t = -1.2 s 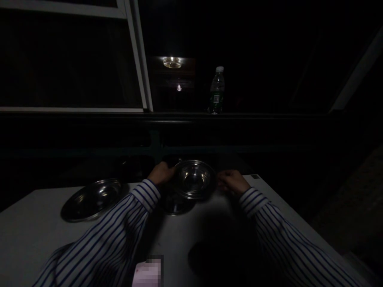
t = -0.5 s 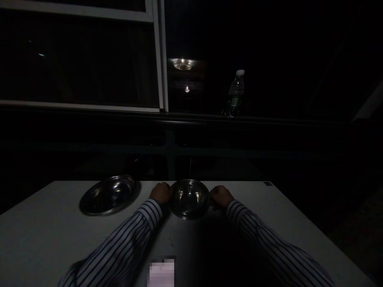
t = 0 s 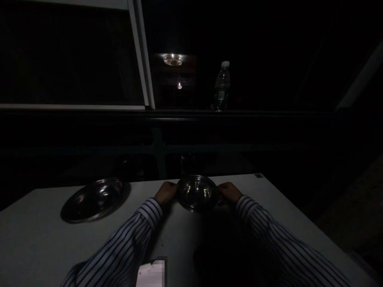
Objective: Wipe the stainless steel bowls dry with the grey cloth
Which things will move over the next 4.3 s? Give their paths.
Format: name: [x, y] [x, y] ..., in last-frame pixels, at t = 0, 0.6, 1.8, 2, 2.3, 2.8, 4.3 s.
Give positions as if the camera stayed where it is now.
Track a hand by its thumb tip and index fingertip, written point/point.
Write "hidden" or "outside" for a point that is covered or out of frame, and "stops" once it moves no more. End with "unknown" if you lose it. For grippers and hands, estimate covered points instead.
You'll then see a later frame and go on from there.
stainless steel bowl: [197, 193] [228, 194] stops
stainless steel bowl: [93, 199] [93, 199] [90, 205] [91, 205] [89, 207] [82, 206] [135, 229]
left hand: [182, 184]/[181, 194] [208, 185]/[209, 188] [78, 229]/[80, 229] [80, 231]/[82, 230] [79, 232]/[81, 233] [50, 233]/[62, 227] [147, 258]/[151, 224]
right hand: [217, 191]/[214, 195] [252, 189]/[248, 190] [92, 222]/[98, 222] [93, 224]/[99, 224] [87, 223]/[92, 218] [90, 226]/[97, 227] [157, 237]/[160, 225]

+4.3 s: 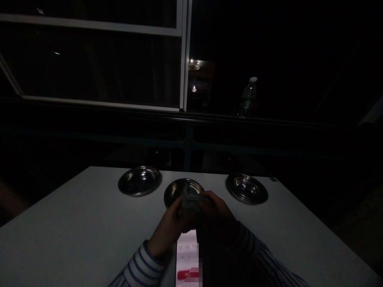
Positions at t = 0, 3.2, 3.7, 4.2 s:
grey cloth: [193, 203] hidden hidden [176, 209]
left hand: [196, 212]/[191, 195] [164, 195]/[168, 198] stops

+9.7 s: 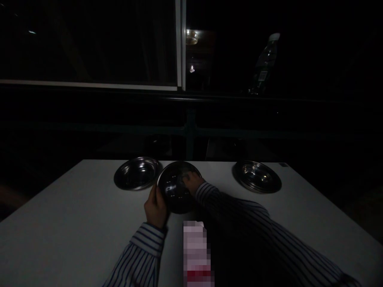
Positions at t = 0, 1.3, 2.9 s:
grey cloth: [185, 181] [179, 199] hidden
right hand: [182, 188]/[178, 186] [173, 198]/[172, 199] unknown

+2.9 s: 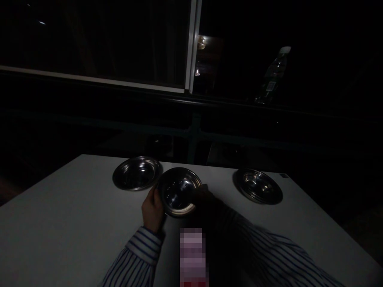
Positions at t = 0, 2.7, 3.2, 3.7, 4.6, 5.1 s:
grey cloth: hidden hidden [186, 188] [197, 178] [207, 204] [225, 207]
left hand: [158, 192]/[159, 184] [165, 192]/[167, 186] [163, 193]/[167, 189] [196, 194]/[188, 173] [193, 186]/[200, 184] [208, 197]/[208, 194]

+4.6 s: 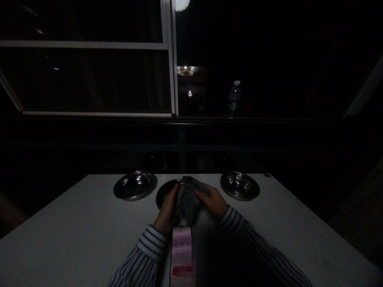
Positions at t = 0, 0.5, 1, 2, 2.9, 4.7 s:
stainless steel bowl: [175, 196] [177, 196] [176, 198] [185, 199] [180, 197] [174, 193]
grey cloth: [190, 199] [208, 202] [214, 201] [190, 192] [178, 191] [184, 197]
left hand: [178, 185]/[186, 185] [192, 194]/[194, 193] [181, 217]/[182, 214] [177, 186]/[180, 192] [172, 188]/[176, 192] [158, 183]/[165, 185]
right hand: [196, 191]/[192, 186] [209, 190]/[204, 186] [217, 193]/[212, 189] [186, 192]/[181, 181] [179, 189]/[175, 179] [172, 216]/[166, 213]

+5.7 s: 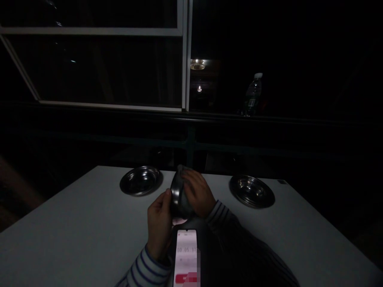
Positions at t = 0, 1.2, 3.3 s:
grey cloth: [186, 179] [182, 193] [191, 186]
right hand: [183, 190]/[177, 181] [169, 208]/[160, 198] [187, 194]/[183, 177]

